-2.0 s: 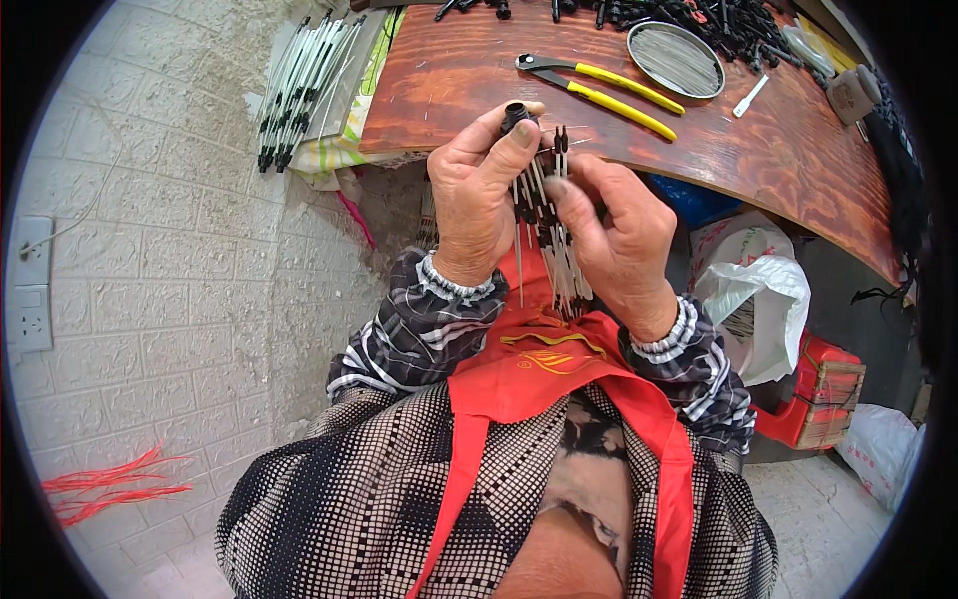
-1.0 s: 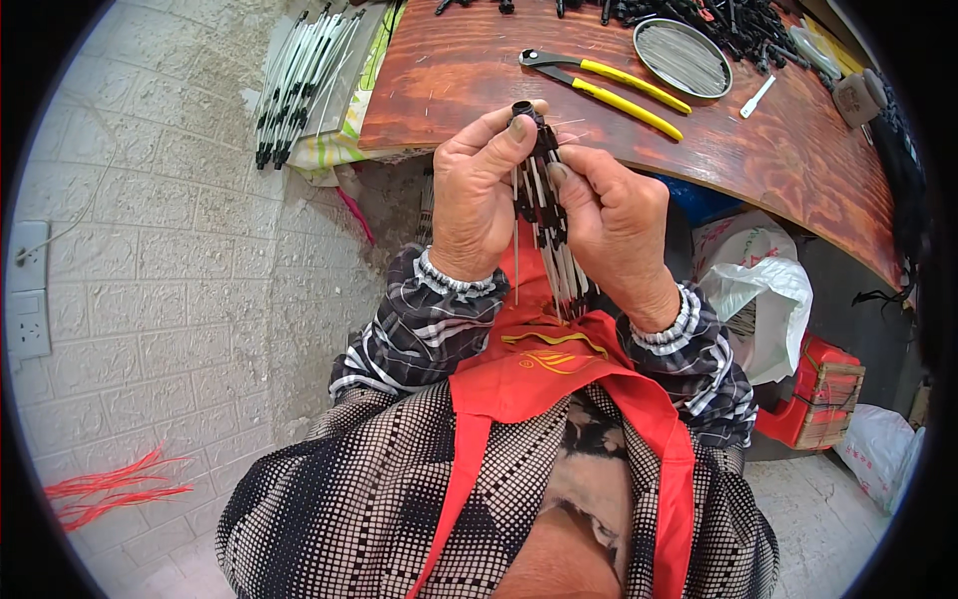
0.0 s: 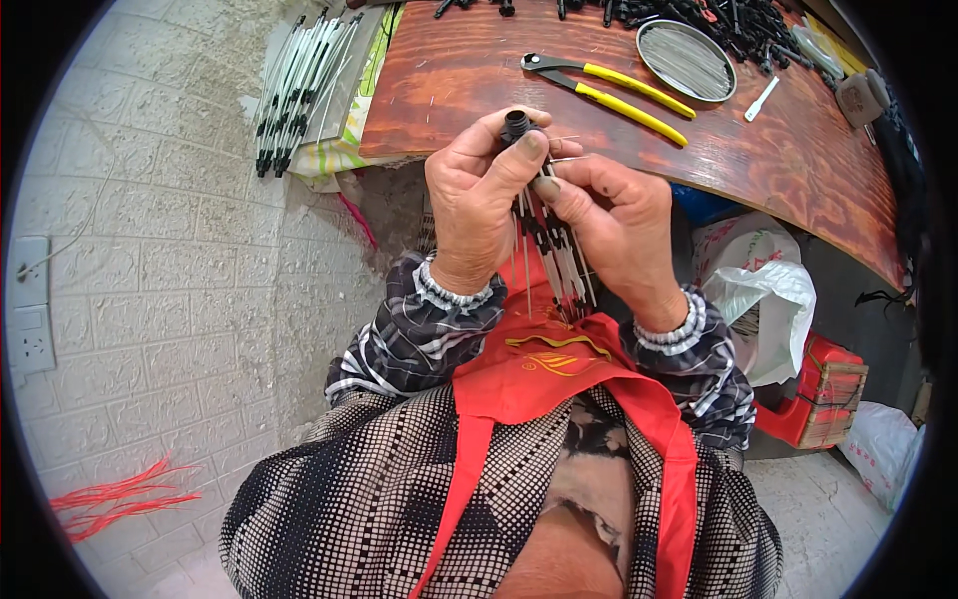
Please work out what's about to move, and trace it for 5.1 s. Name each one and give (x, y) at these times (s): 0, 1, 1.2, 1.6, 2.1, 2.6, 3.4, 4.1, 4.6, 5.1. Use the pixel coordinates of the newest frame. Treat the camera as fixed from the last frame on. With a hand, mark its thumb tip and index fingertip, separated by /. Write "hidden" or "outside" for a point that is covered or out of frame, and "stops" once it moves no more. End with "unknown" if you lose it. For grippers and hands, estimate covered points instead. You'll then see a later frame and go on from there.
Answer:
white and black umbrella rib assembly: (545, 228) (545, 228) (549, 232) (550, 250) (540, 270) (542, 276) (522, 265) (469, 253) (475, 261) (486, 268)
yellow-handled pincer pliers: (596, 82) (596, 82) (596, 82) (596, 82) (596, 82) (596, 82) (596, 82) (603, 93) (593, 207) (606, 194)
left hand: (530, 137)/(547, 120) (530, 135)/(551, 122) (526, 147)/(561, 137) (522, 179)/(570, 172) (509, 227)/(573, 228) (514, 244)/(603, 205) (499, 233)/(553, 150) (423, 219)/(489, 204) (427, 205)/(488, 160) (448, 208)/(508, 149)
right hand: (551, 185)/(553, 180) (569, 183)/(564, 170) (570, 189)/(575, 186) (559, 224)/(589, 234) (557, 269)/(552, 204) (565, 264)/(537, 190) (557, 231)/(557, 229) (619, 111)/(630, 99) (615, 229)/(587, 183) (645, 199)/(594, 135)

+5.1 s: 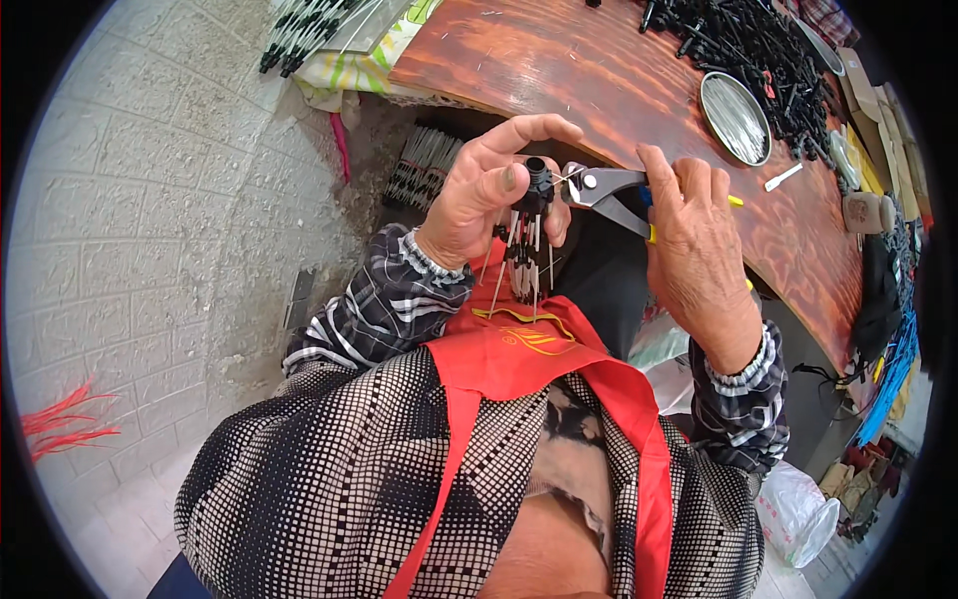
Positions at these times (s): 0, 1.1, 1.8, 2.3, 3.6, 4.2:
white and black umbrella rib assembly: (524, 240) (528, 244) (528, 248) (521, 247) (544, 243) (547, 231)
yellow-handled pincer pliers: (651, 210) (655, 214) (664, 212) (659, 237) (660, 264) (664, 251)
left hand: (521, 167)/(576, 131) (533, 180)/(589, 149) (533, 194)/(594, 171) (560, 305)/(585, 203) (588, 300)/(614, 229) (595, 293)/(614, 205)
right hand: (669, 223)/(654, 152) (687, 238)/(650, 152) (682, 216)/(664, 167) (675, 299)/(651, 244) (668, 309)/(649, 252) (669, 283)/(674, 218)

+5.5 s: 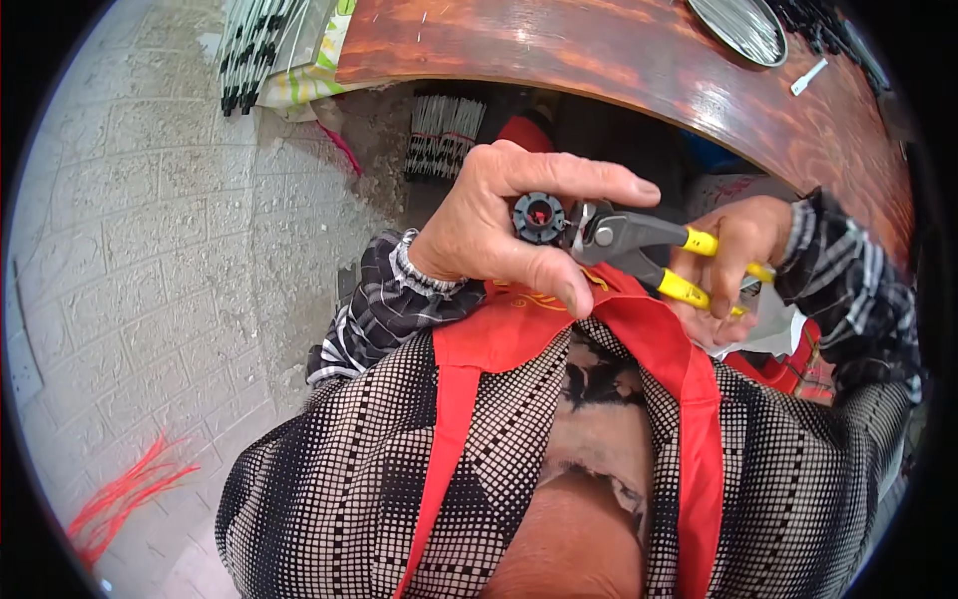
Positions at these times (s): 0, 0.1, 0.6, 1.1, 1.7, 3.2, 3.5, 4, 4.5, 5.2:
white and black umbrella rib assembly: (537, 222) (541, 220) (539, 228) (529, 228) (544, 222) (527, 226) (523, 224) (522, 226) (513, 224) (524, 226)
yellow-handled pincer pliers: (681, 262) (676, 267) (683, 226) (673, 205) (688, 174) (629, 149) (590, 160) (593, 178) (641, 170) (645, 179)
left hand: (589, 326)/(633, 162) (584, 330)/(639, 178) (472, 201)/(616, 163) (438, 183)/(604, 149) (484, 127)/(615, 139) (421, 193)/(569, 104) (427, 189)/(552, 90) (433, 189)/(550, 95) (406, 200)/(547, 91) (451, 198)/(567, 123)
right hand: (713, 322)/(696, 343) (728, 320)/(702, 354) (702, 278)/(673, 271) (677, 254)/(700, 238) (729, 177)/(733, 152) (586, 184)/(589, 151) (544, 184)/(546, 154) (556, 170)/(553, 156) (632, 211)/(615, 164) (682, 192)/(654, 128)

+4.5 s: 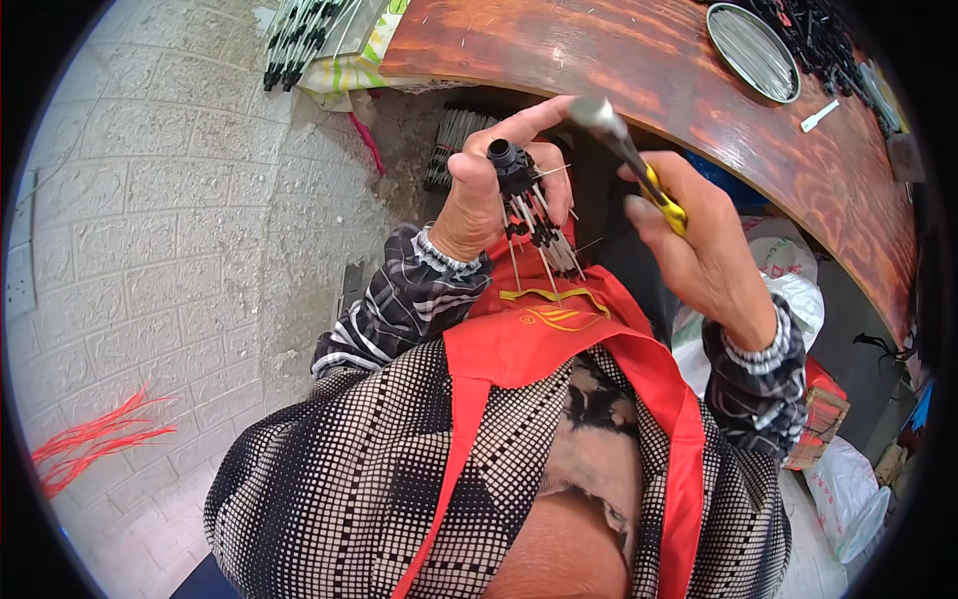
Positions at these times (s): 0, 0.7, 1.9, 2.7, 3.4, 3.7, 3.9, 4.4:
white and black umbrella rib assembly: (531, 222) (541, 224) (556, 217) (557, 226) (569, 226) (566, 218) (557, 214) (556, 217)
yellow-handled pincer pliers: (656, 187) (658, 198) (699, 215) (689, 266) (694, 268) (697, 252) (698, 240) (638, 282)
left hand: (439, 175)/(576, 108) (481, 177)/(591, 139) (604, 262)/(623, 186) (596, 280)/(615, 209) (614, 308)/(646, 217) (617, 289)/(634, 205) (608, 272)/(621, 194) (549, 226)/(620, 152)
right hand: (644, 225)/(632, 179) (693, 215)/(671, 150) (719, 229)/(714, 155) (701, 305)/(686, 236) (728, 326)/(685, 270) (703, 304)/(699, 250) (705, 264)/(723, 216) (637, 310)/(618, 292)

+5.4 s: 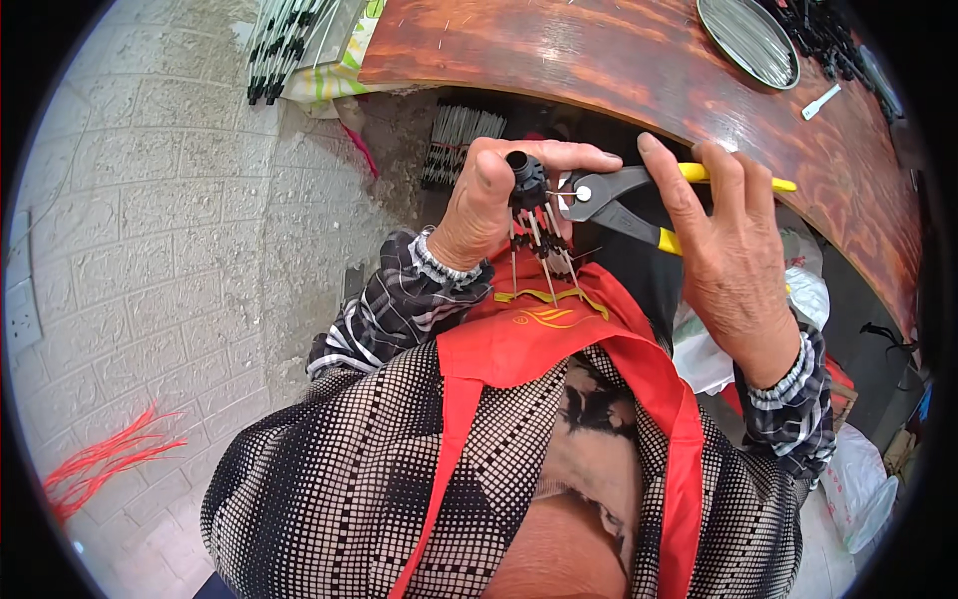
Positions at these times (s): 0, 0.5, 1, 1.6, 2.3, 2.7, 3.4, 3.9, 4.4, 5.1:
white and black umbrella rib assembly: (536, 232) (541, 232) (544, 236) (554, 248) (569, 243) (501, 193) (376, 157) (631, 158) (533, 177) (517, 211)
yellow-handled pincer pliers: (674, 207) (671, 210) (679, 221) (664, 264) (706, 221) (668, 91) (632, 58) stops
left hand: (471, 160)/(593, 157) (481, 159)/(604, 166) (484, 175)/(603, 173) (477, 198)/(617, 192) (525, 178)/(628, 179) (361, 111)/(527, 74) (126, 220)/(150, 160) (419, 173)/(458, 142) (528, 202)/(524, 155) (508, 222)/(512, 199)
right hand: (709, 220)/(655, 136) (699, 231)/(649, 145) (694, 219)/(668, 161) (654, 298)/(670, 288) (731, 217)/(734, 193) (678, 92)/(699, 86) (541, 300)/(533, 278) (669, 187)/(656, 137) (542, 221)/(560, 167) (534, 228)/(533, 207)

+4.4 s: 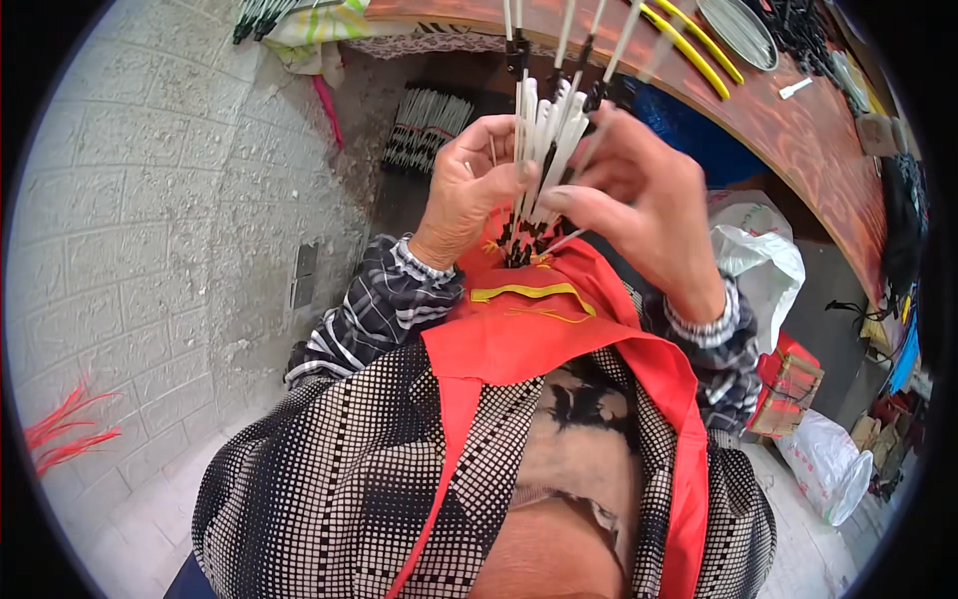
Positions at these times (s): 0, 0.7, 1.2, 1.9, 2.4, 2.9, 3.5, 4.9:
white and black umbrella rib assembly: (546, 142) (524, 177) (496, 186) (494, 209) (506, 218) (518, 211) (532, 199) (559, 173)
left hand: (536, 169)/(532, 124) (515, 186)/(518, 165) (497, 201)/(487, 175) (492, 211)/(485, 191) (506, 198)/(503, 193) (510, 174)/(520, 180) (514, 161)/(514, 173) outside
right hand: (563, 182)/(578, 136) (540, 197)/(541, 175) (519, 213)/(511, 171) (503, 229)/(514, 210) (514, 224)/(523, 208) (520, 236)/(519, 219) (549, 202)/(551, 179) (562, 178)/(552, 170)

